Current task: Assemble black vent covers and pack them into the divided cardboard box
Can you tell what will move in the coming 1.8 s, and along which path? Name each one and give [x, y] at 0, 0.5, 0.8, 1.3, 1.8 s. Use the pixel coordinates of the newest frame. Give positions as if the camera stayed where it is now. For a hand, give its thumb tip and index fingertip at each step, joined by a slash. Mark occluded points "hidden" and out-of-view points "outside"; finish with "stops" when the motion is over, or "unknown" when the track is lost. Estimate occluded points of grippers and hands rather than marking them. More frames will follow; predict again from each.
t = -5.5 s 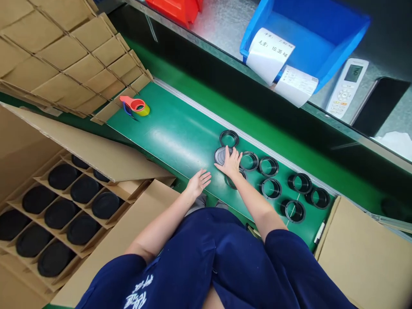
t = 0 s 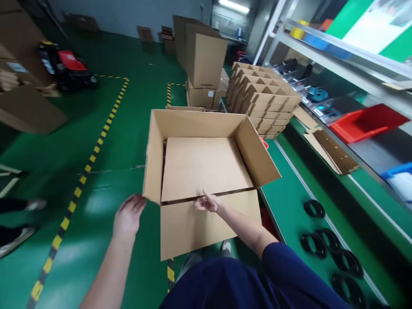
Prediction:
left hand: [136, 201]/[136, 196] [159, 160]/[155, 152] [154, 153]/[152, 149] [199, 175]/[198, 168] unknown
right hand: [201, 187]/[200, 197] [261, 151]/[262, 150] [253, 158]/[252, 157] [199, 178]/[195, 169] [200, 190]/[192, 183]

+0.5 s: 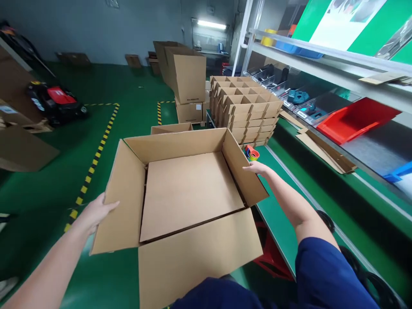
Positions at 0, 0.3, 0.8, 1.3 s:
left hand: [126, 200]/[121, 192] [119, 194]/[117, 189] [183, 203]/[182, 194] unknown
right hand: [244, 168]/[247, 167] [238, 176]/[237, 175] [182, 207]/[178, 196] [185, 220]/[175, 215]

